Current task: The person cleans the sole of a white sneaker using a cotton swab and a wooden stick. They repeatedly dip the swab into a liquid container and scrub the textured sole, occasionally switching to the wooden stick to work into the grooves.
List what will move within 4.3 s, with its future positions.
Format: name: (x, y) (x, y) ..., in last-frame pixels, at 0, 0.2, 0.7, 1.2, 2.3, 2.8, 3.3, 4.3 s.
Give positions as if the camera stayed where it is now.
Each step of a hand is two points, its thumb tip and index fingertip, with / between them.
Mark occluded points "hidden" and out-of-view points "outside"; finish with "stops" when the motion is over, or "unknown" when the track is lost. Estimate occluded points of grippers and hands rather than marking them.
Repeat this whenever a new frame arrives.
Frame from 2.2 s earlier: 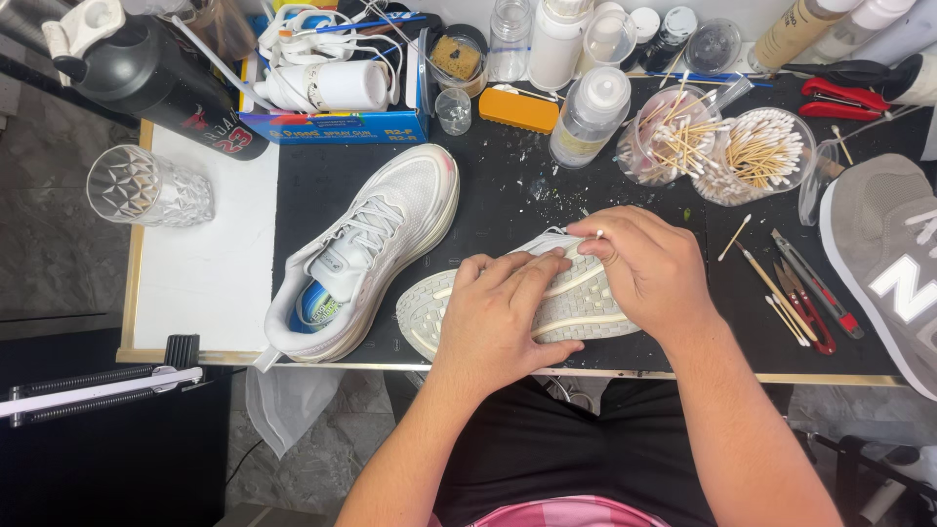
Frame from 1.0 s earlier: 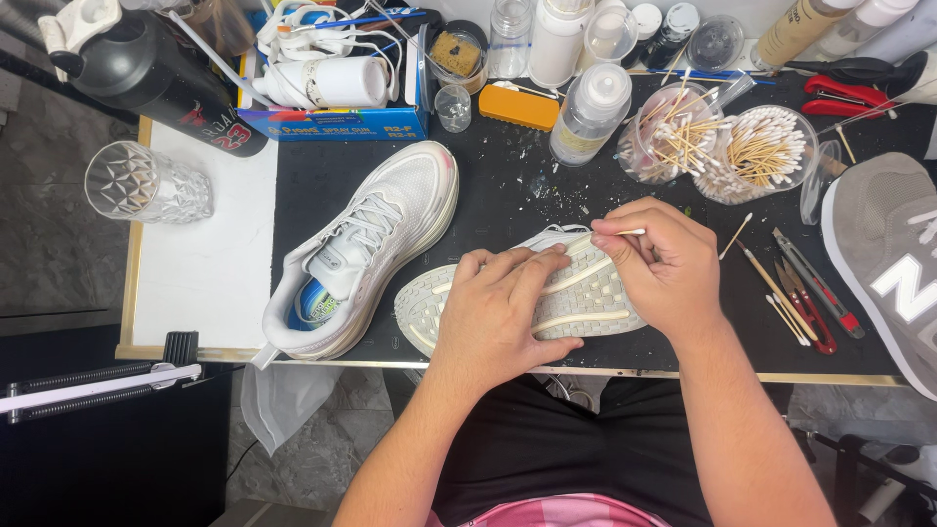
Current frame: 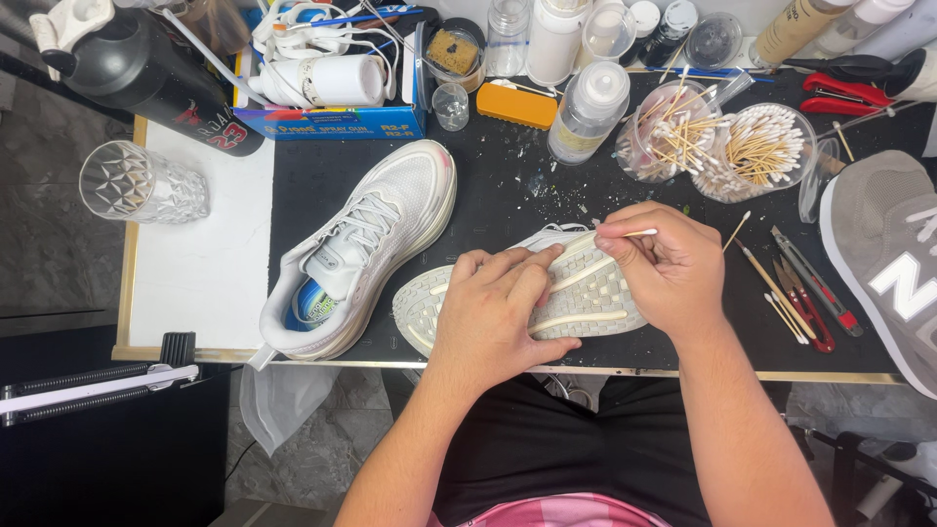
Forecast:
cotton swab: (625, 236) (610, 248) (608, 241) (616, 239) (597, 260) (609, 260) (595, 268) (604, 263)
left hand: (573, 353)/(561, 253) (574, 353)/(563, 254) (575, 352)/(560, 252) (574, 352)/(562, 252) (578, 351)/(564, 249) (577, 350)/(563, 249) (576, 349)/(562, 251) (574, 348)/(550, 283)
right hand: (601, 237)/(603, 231) (593, 248)/(594, 242) (595, 241)/(593, 236) (594, 248)/(608, 241) (596, 257)/(597, 256) (591, 254)/(604, 256) (583, 261)/(599, 265) (582, 257)/(596, 258)

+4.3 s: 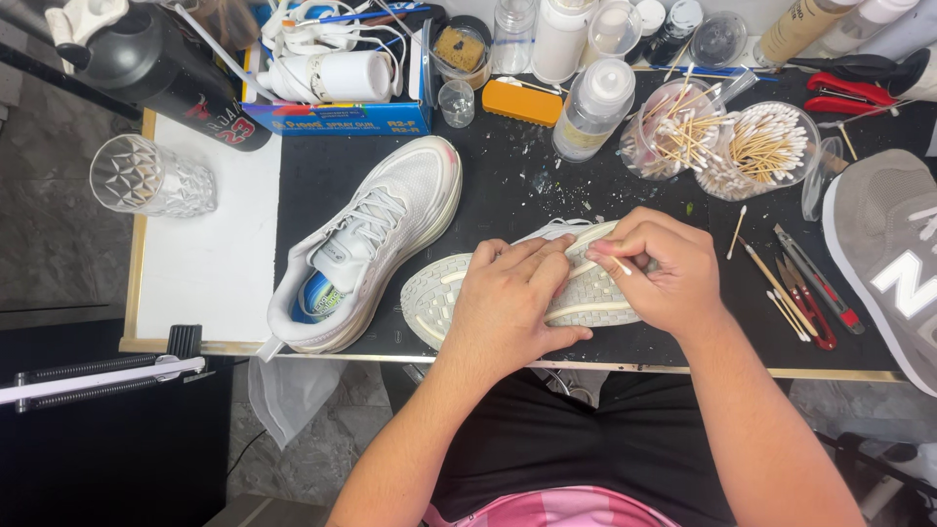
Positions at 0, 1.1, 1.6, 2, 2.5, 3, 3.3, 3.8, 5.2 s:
white sneaker with grey textured sole: (531, 288) (551, 286) (551, 288) (550, 282) (548, 282) (546, 284) stops
cotton swab: (613, 259) (745, 104) (711, 78) hidden hidden hidden hidden hidden hidden
cotton swab: (736, 231) (736, 231) (736, 231) (736, 231) (743, 230) (744, 221) (735, 230) (726, 184) (626, 236)
left hand: (583, 343)/(560, 278) (586, 346)/(574, 247) (583, 347)/(574, 248) (584, 345)/(572, 248) (579, 347)/(569, 249) stops
right hand: (591, 253)/(605, 254) (733, 119)/(763, 95) (703, 84)/(735, 70) (767, 147)/(791, 146) (734, 236)/(749, 242) (736, 229)/(753, 235) (727, 235)/(744, 242) (710, 181)/(714, 180) (613, 245)/(626, 235)

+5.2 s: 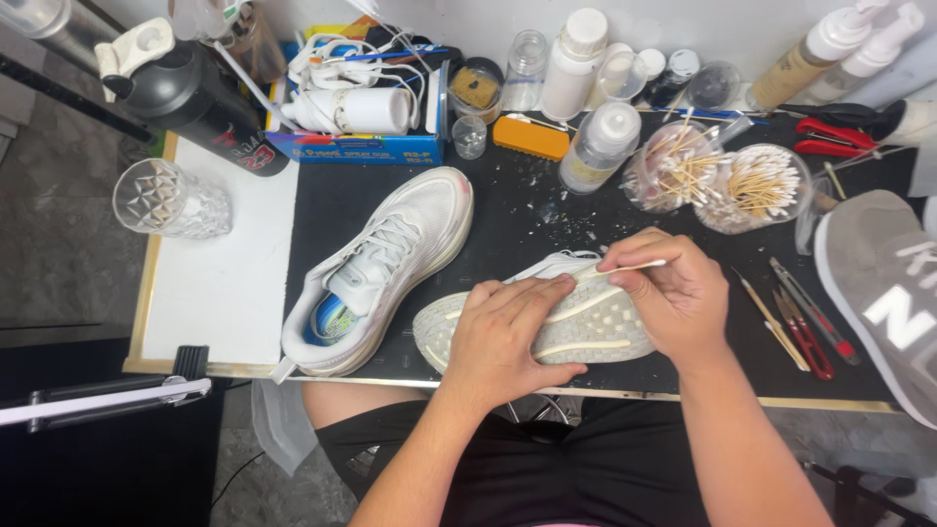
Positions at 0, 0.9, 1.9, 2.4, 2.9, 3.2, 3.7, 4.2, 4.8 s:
white sneaker with grey textured sole: (545, 316) (546, 296) (557, 268) (568, 266) (551, 277) (555, 275) (552, 278) (543, 281) (542, 282)
white sneaker with blue insole: (376, 271) (376, 271) (379, 279) (388, 287) stops
cotton swab: (628, 268) (656, 244) (665, 201) (680, 211) (680, 233) (681, 238) (664, 237) (639, 258) (649, 92)
left hand: (581, 372)/(568, 283) (592, 356)/(594, 255) (415, 297)/(363, 250) (503, 354)/(416, 225) (605, 296)/(580, 238) (609, 299)/(588, 234) (620, 300)/(584, 246) (609, 304)/(580, 249) (609, 304)/(575, 247)
right hand: (613, 276)/(626, 266) (617, 245)/(622, 242) (668, 182)/(669, 188) (683, 199)/(687, 203) (653, 237)/(664, 231) (642, 243)/(653, 238) (621, 245)/(630, 241) (617, 254)/(626, 253) (632, 108)/(638, 115)

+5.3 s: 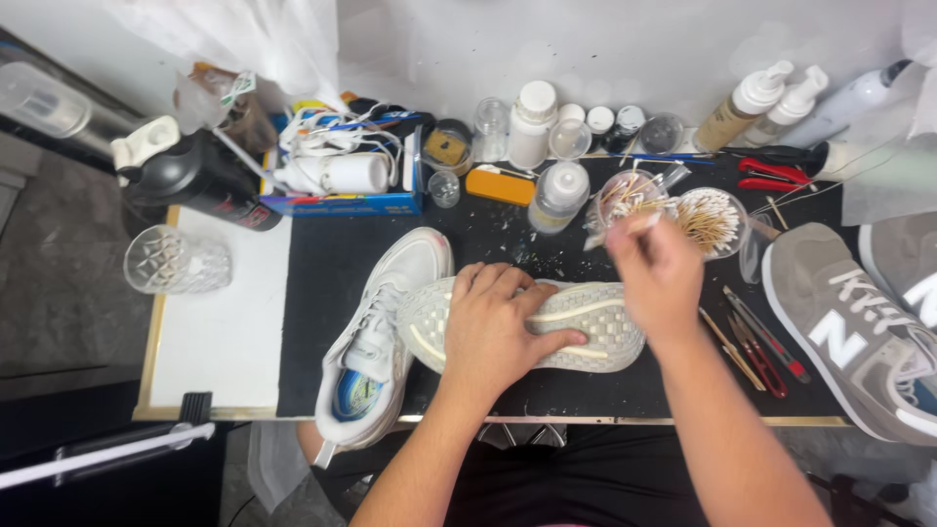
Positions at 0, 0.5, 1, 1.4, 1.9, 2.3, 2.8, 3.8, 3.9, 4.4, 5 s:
cotton swab: (634, 228) (608, 299) (614, 295) (608, 300) (611, 295) (607, 298) (614, 295) (598, 299) (595, 297) (646, 230) (617, 177)
right hand: (610, 231)/(613, 236) (590, 295)/(599, 293) (594, 298)/(601, 295) (590, 304)/(597, 300) (594, 300)/(600, 296) (588, 301)/(596, 297) (595, 298)/(601, 295) (587, 301)/(595, 299) (584, 295)/(594, 295) (624, 229)/(625, 229) (600, 180)/(600, 179)

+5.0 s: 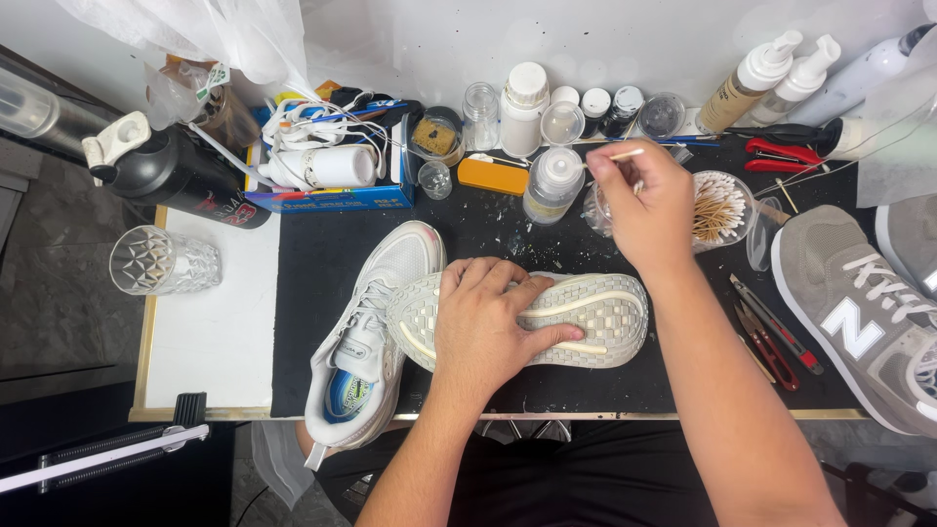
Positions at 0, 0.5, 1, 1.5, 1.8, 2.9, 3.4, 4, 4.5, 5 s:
cotton swab: (612, 158) (612, 266) (604, 273) (603, 281) (613, 293) (613, 284) (610, 287) (617, 281) (609, 286) (606, 286)
right hand: (594, 162)/(595, 161) (588, 272)/(596, 273) (579, 277)/(589, 279) (579, 287)/(585, 286) (584, 293)/(601, 300) (586, 283)/(598, 292) (582, 289)/(595, 296) (589, 284)/(601, 293) (583, 291)/(597, 296) (578, 296)/(591, 299)

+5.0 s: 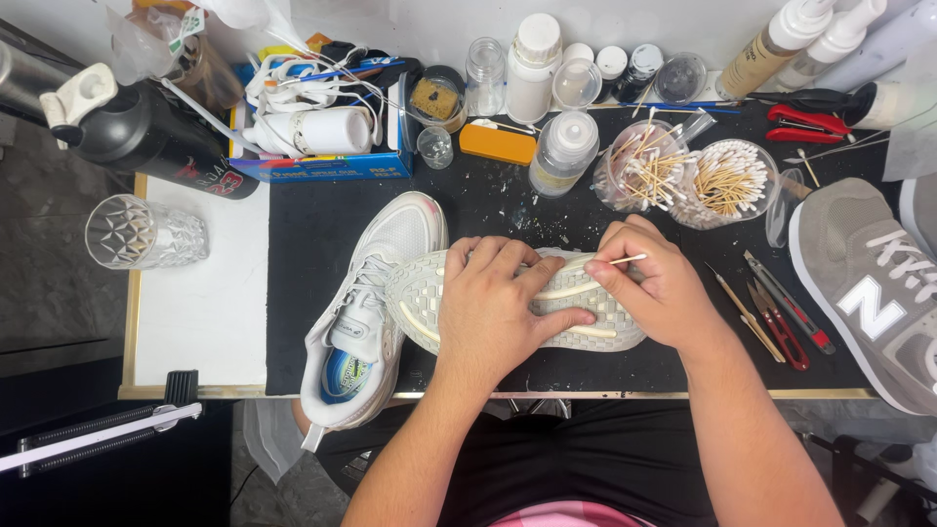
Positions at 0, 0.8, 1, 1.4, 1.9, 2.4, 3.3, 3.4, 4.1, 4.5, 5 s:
white sneaker with grey textured sole: (517, 299) (519, 299) (519, 297) (530, 297) (538, 293) (537, 294) (520, 299) stops
cotton swab: (618, 261) (637, 261) (637, 262) (679, 246) (701, 272) stops
wooden stick tool with metal tip: (747, 315) (747, 315) (747, 315) (747, 315) (747, 315) (755, 311) (694, 240) (696, 231) (678, 260) (674, 251) (670, 251)
right hand: (591, 271)/(604, 275) (612, 262)/(622, 270) (609, 265)/(620, 273) (665, 247)/(684, 241) (777, 314)/(784, 305) (740, 325)/(761, 317) (634, 252)/(617, 247) (629, 256)/(626, 244) (606, 264)/(615, 257) stops

